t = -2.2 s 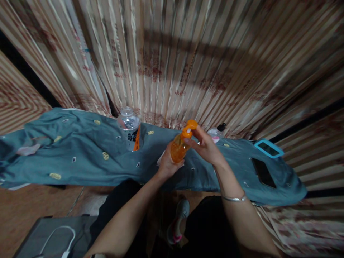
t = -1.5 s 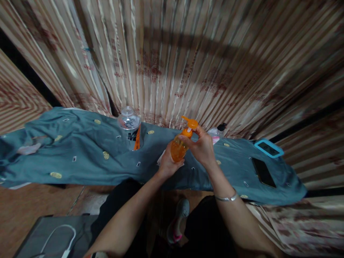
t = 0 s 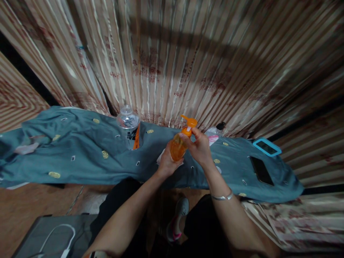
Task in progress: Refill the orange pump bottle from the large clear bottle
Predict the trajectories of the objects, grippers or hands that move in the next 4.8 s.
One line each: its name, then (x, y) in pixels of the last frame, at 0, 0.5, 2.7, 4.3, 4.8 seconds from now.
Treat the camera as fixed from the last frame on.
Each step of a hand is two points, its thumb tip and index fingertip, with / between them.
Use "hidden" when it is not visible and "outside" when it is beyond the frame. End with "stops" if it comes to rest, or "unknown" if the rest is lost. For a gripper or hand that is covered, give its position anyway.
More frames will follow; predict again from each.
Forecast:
white wipe: (160, 158) (160, 158) (182, 133) (183, 142) (192, 136)
right hand: (180, 131)/(182, 133) (185, 152)/(183, 148) (174, 148)/(170, 134) (189, 130)/(181, 130) (180, 142)/(185, 131)

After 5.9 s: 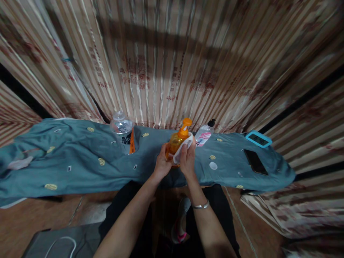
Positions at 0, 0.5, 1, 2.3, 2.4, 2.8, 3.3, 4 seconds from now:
orange pump bottle: (176, 144) (178, 144) (180, 149) (173, 138) (172, 140) (171, 140) (171, 139) (178, 141)
orange pump head with tube: (185, 127) (185, 126) (185, 128) (176, 120) (172, 118) (159, 112) (165, 113) (175, 116)
white wipe: (182, 148) (185, 151) (183, 165) (175, 149) (175, 152) (176, 160) (174, 164) (171, 170)
left hand: (174, 159)/(171, 144) (180, 153)/(172, 140) (176, 146)/(169, 138) (177, 145)/(166, 137) (176, 144)/(166, 138) (172, 140)/(162, 135) (174, 140)/(163, 134) (181, 144)/(170, 135)
right hand: (185, 145)/(187, 136) (193, 143)/(183, 140) (184, 148)/(176, 150) (181, 133)/(172, 136) (177, 134)/(169, 140) (174, 144)/(165, 146) unknown

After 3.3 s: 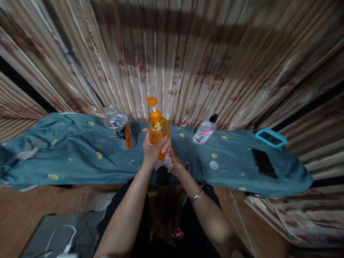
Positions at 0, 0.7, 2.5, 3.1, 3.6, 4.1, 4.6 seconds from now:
orange pump bottle: (160, 137) (167, 140) hidden (206, 140) stops
orange pump head with tube: (154, 108) (164, 111) hidden (225, 119) stops
white wipe: (171, 161) (167, 167) (167, 162) stops
large clear bottle: (119, 128) (119, 128) (119, 128) (119, 128) (117, 126) (135, 131) (152, 136)
white bottle cap: (214, 165) (214, 165) hidden (214, 166) (209, 169) (167, 148) (161, 131)
left hand: (168, 137)/(158, 130) (175, 141)/(165, 132) (180, 151)/(173, 142) (129, 143)/(108, 132) (132, 133)/(97, 125) unknown

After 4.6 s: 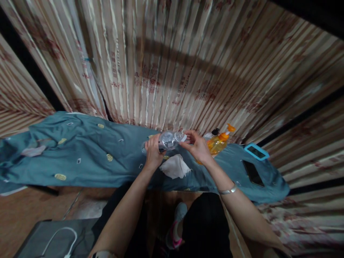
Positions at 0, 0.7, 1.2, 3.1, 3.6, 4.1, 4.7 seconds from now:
white wipe: (175, 167) (175, 167) (175, 167) (173, 134) (173, 130) (173, 154) (177, 154)
large clear bottle: (164, 142) (166, 146) (165, 146) (170, 148) (169, 144) (166, 142) (167, 146)
white bottle cap: (183, 137) (184, 141) (183, 141) hidden hidden (172, 126) (171, 124)
left hand: (165, 150)/(160, 135) (165, 153)/(165, 138) (165, 153)/(165, 138) (177, 154)/(170, 140) (174, 154)/(165, 138) (170, 151)/(160, 137) (173, 147)/(159, 139)
right hand: (178, 143)/(182, 135) (180, 142)/(184, 142) (180, 141)/(183, 140) (164, 129)/(168, 130) (175, 125)/(172, 131) (178, 143)/(172, 148) (177, 148)/(170, 154)

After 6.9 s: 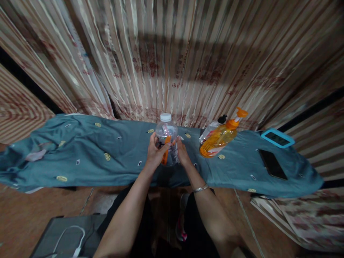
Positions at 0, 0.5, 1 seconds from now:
white wipe: (176, 149) (191, 134) (176, 154)
large clear bottle: (167, 140) (174, 144) (160, 140)
white bottle cap: (166, 117) (176, 127) (151, 117)
left hand: (171, 143)/(161, 132) (180, 152)/(169, 137) (166, 143)/(156, 136)
right hand: (178, 134)/(169, 145) (191, 134)/(177, 136) (175, 137)/(166, 146)

